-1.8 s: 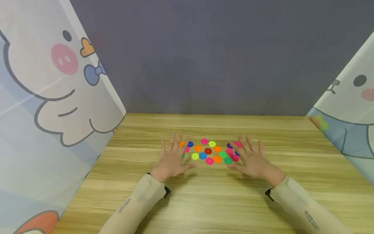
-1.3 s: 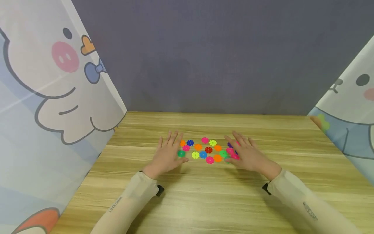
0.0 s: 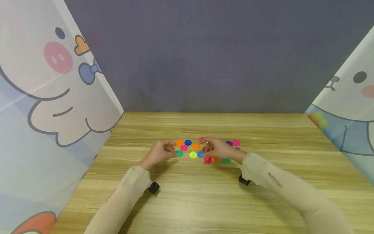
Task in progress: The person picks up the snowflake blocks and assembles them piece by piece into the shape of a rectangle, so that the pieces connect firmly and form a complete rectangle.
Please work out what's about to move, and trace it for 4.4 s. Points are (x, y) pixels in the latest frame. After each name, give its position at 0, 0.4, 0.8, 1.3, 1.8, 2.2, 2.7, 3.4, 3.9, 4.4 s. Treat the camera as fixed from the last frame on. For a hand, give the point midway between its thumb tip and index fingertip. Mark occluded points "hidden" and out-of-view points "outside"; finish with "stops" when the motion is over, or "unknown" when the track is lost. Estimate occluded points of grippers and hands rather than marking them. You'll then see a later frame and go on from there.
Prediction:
green snowflake block: (179, 154) (179, 154) (179, 154) (179, 154) (179, 155) (179, 154) (186, 154) (193, 153) (196, 150) (197, 149)
yellow snowflake block: (193, 155) (193, 155) (193, 155) (193, 154) (194, 154) (195, 156) (200, 153) (202, 149) stops
left hand: (175, 153) (176, 155) (177, 156) (178, 158) (176, 156) (177, 156) (184, 156) (190, 153) (194, 149) (194, 148)
right hand: (201, 152) (194, 157) (192, 158) (193, 158) (195, 158) (196, 157) (201, 153) (205, 150) stops

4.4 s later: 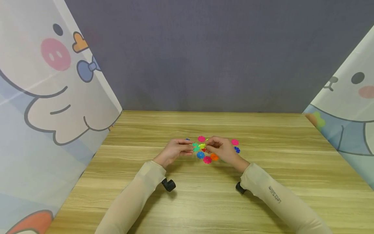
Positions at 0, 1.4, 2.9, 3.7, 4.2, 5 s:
green snowflake block: (196, 148) (194, 149) (173, 145) (165, 145) stops
yellow snowflake block: (202, 146) (200, 148) (179, 143) (171, 143) stops
left hand: (193, 147) (192, 148) (168, 145) (159, 145) stops
right hand: (205, 149) (204, 149) (190, 148) (178, 143) (176, 144) (177, 147)

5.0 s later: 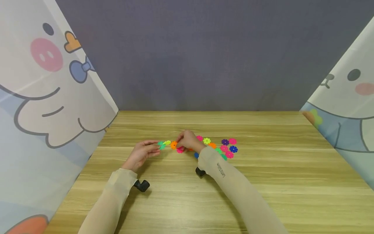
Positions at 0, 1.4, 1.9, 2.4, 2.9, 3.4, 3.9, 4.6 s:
green snowflake block: (161, 146) (176, 145) (180, 147) (182, 149) (183, 149) (182, 152) stops
yellow snowflake block: (167, 142) (181, 143) (186, 146) (188, 147) stops
orange snowflake block: (174, 145) (192, 142) (196, 145) (196, 147) (196, 147) stops
left hand: (157, 146) (171, 145) (177, 148) (180, 149) (182, 149) (185, 150) stops
right hand: (174, 147) (194, 142) (199, 146) (199, 148) (198, 148) stops

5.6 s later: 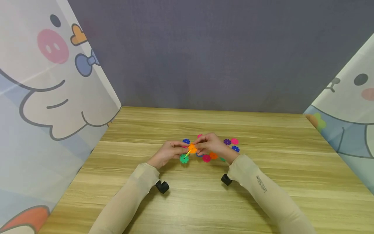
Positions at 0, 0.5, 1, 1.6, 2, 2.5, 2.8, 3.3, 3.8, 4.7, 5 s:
green snowflake block: (185, 159) (178, 159) (172, 158) (169, 159) (170, 159) (170, 159) (170, 158) (172, 159) (173, 159) stops
yellow snowflake block: (188, 153) (181, 153) (175, 153) (172, 152) (172, 152) (172, 152) (172, 153) (174, 153) (176, 153) (179, 155) (180, 154)
orange snowflake block: (192, 149) (186, 148) (179, 147) (175, 147) (174, 147) (175, 147) (175, 147) (178, 147) (180, 147) (184, 150) (186, 150)
pink snowflake block: (184, 148) (184, 148) (184, 148) (184, 148) (184, 148) (183, 149) (184, 149) (185, 149) (188, 143) (191, 144) (191, 146)
left hand: (188, 150) (181, 148) (174, 148) (170, 147) (171, 147) (171, 147) (171, 147) (174, 146) (177, 148) (181, 149) (183, 149)
right hand: (193, 148) (187, 145) (186, 145) (184, 148) (180, 150) (182, 152) (183, 152) (185, 150) (189, 143) (192, 144) (193, 146)

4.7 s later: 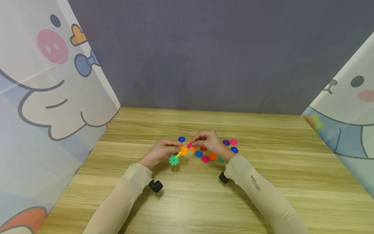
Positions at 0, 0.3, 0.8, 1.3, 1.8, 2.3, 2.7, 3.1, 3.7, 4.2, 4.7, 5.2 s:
green snowflake block: (174, 161) (175, 160) (173, 154) (172, 155) hidden hidden hidden hidden (173, 156) (168, 154) (164, 154) (163, 154)
orange snowflake block: (183, 151) (185, 151) (184, 150) (184, 150) (182, 148) (183, 149) (183, 149) (184, 149) (182, 149) (177, 147) (173, 146) (173, 145)
pink snowflake block: (190, 145) (190, 147) (190, 147) (190, 147) (188, 145) (188, 146) (189, 146) (189, 146) (187, 146) (182, 143) (177, 142) (177, 141)
left hand: (181, 150) (182, 149) (182, 146) (183, 147) (182, 143) (181, 145) (182, 145) (183, 145) (182, 147) (176, 144) (172, 143) (171, 144)
right hand: (192, 145) (192, 146) (192, 148) (192, 149) (191, 147) (191, 148) (190, 148) (191, 147) (189, 146) (188, 140) (184, 138) (182, 138)

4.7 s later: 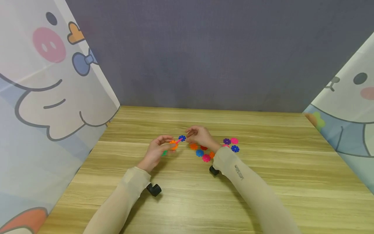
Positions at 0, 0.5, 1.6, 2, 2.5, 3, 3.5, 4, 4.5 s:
green snowflake block: (165, 153) (164, 153) (165, 153) (164, 153) (166, 153) (169, 152) (171, 153) (174, 155) (176, 156)
yellow snowflake block: hidden hidden hidden hidden (172, 150) (174, 150) (176, 151) (179, 153) (181, 154)
orange snowflake block: (174, 145) (173, 145) (174, 145) (174, 145) (177, 145) (180, 145) (182, 147) (185, 149) (187, 150)
pink snowflake block: (178, 141) (177, 141) (179, 141) (179, 141) (182, 142) (184, 142) (187, 145) (191, 147) (193, 148)
dark blue snowflake block: (182, 138) (182, 138) (183, 138) (183, 138) (186, 140) (192, 141) (197, 142) (199, 144) (200, 146)
left hand: (172, 143) (171, 143) (172, 143) (172, 143) (174, 143) (178, 143) (180, 145) (184, 147) (186, 148)
right hand: (184, 138) (182, 138) (180, 140) (181, 141) (185, 140) (191, 141) (198, 142) (200, 144) (201, 146)

